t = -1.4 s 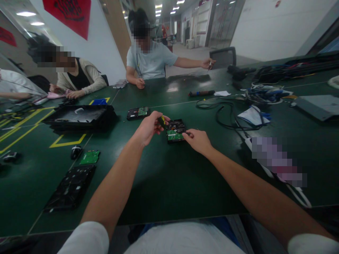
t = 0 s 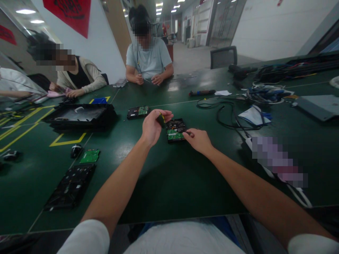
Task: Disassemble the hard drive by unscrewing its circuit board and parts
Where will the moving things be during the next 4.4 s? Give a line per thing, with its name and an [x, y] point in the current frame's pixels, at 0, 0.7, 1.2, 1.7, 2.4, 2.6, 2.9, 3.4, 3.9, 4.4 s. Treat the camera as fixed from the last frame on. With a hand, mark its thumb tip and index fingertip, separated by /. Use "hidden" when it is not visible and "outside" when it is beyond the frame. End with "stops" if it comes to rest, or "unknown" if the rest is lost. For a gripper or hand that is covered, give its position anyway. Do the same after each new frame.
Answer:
left hand: [160, 111]/[164, 114] [165, 116]/[167, 108] [169, 122]/[166, 107] [165, 120]/[166, 107] [166, 120]/[166, 107] [170, 121]/[164, 109] [166, 119]/[168, 109] [169, 120]/[164, 110] [169, 120]/[162, 108] [164, 118]/[165, 106]

